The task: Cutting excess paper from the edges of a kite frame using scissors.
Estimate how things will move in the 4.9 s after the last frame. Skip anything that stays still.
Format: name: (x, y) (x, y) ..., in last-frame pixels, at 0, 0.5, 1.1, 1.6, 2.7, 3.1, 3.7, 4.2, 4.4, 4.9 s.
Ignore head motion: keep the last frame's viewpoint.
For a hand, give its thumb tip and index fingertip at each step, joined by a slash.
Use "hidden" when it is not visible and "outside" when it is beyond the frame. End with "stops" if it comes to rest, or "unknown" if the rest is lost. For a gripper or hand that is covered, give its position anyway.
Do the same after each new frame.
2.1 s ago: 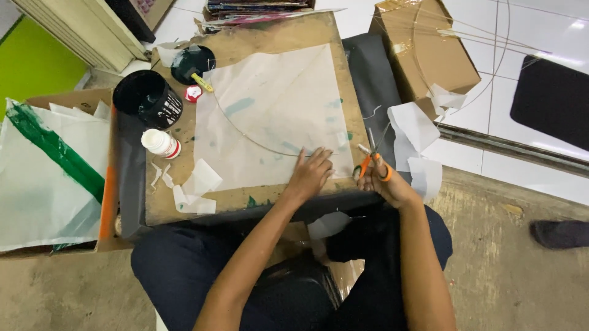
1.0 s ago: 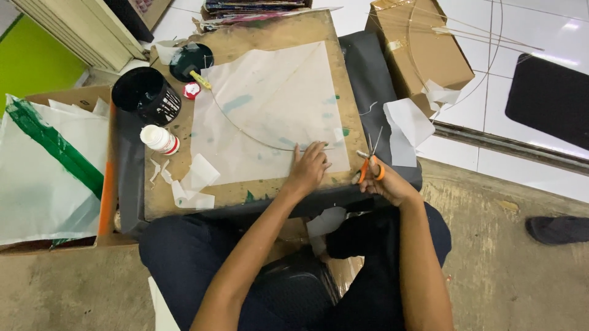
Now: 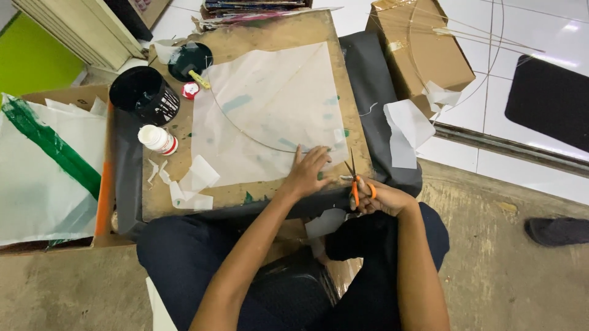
orange-handled scissors: (356, 182) (354, 187) (346, 184) (347, 180) (344, 178) stops
left hand: (333, 179)/(330, 162) (334, 171)/(334, 166) (332, 170)/(332, 166) stops
right hand: (360, 179)/(350, 181) (346, 186)/(344, 191) (339, 183)/(341, 192) (338, 178)/(342, 188) (335, 177)/(338, 185) (334, 178)/(339, 184) (333, 182)/(338, 185) (333, 178)/(338, 184) stops

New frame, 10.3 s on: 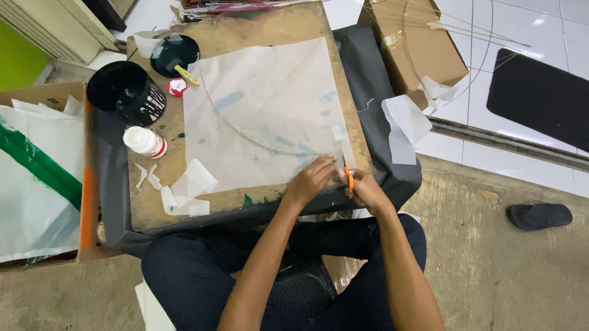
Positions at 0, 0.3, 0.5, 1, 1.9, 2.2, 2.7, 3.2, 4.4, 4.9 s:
left hand: (332, 170)/(337, 165) (331, 171)/(336, 166) (330, 171)/(336, 166) (337, 175)/(335, 165) (334, 166)/(331, 162) (336, 168)/(333, 164) (337, 169)/(335, 164) (325, 159)/(323, 156) (319, 148)/(313, 137) (319, 148)/(313, 138)

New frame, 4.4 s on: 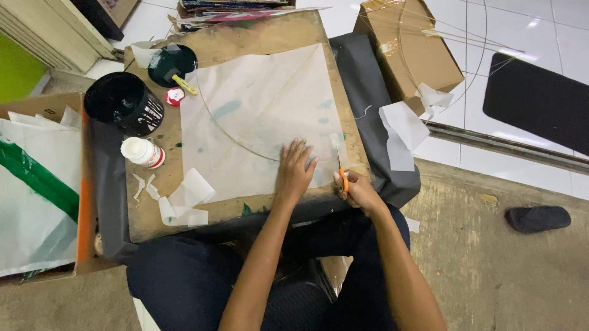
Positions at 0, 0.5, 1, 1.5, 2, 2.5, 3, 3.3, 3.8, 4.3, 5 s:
orange-handled scissors: (342, 175) (343, 175) (342, 176) (343, 171) (345, 175) (340, 175) (344, 171) (353, 176) (360, 180) (344, 180) (345, 175)
right hand: (330, 174)/(339, 183) (331, 175)/(340, 183) (330, 178)/(339, 183) (334, 174)/(337, 179) (334, 174)/(342, 180) (336, 188)/(344, 181) (338, 178)/(344, 178) (344, 179)/(349, 179) (353, 177)/(351, 180) (343, 188)/(349, 184) (343, 182)/(348, 179)

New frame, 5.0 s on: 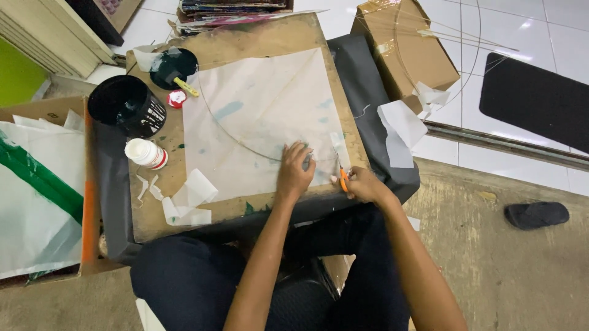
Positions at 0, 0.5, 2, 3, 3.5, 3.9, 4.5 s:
orange-handled scissors: (343, 174) (340, 169) (339, 166) stops
right hand: (341, 181)/(346, 178) (333, 173)/(340, 174) (328, 167)/(336, 172) stops

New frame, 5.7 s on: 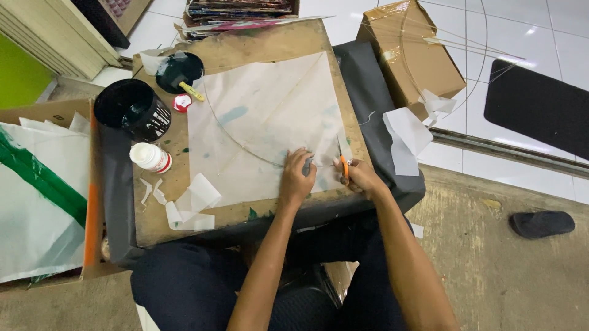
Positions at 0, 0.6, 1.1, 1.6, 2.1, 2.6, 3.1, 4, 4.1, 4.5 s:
orange-handled scissors: (343, 163) (344, 163) (343, 163) (344, 159) (343, 158) (351, 166) (384, 156) (358, 167) stops
left hand: (312, 162)/(313, 155) (311, 162)/(313, 155) (311, 161)/(312, 154) (313, 163)/(313, 156) (312, 164)/(312, 157) (313, 162)/(313, 155) (315, 162)/(316, 154) (325, 166)/(323, 147) stops
right hand: (334, 167)/(342, 172) (339, 171)/(343, 172) (335, 171)/(343, 173) (337, 164)/(343, 169) (335, 163)/(343, 167) (344, 167)/(352, 168) (374, 156)/(382, 159) (355, 169)/(354, 170) (350, 170)/(353, 172) (349, 171)/(356, 174)

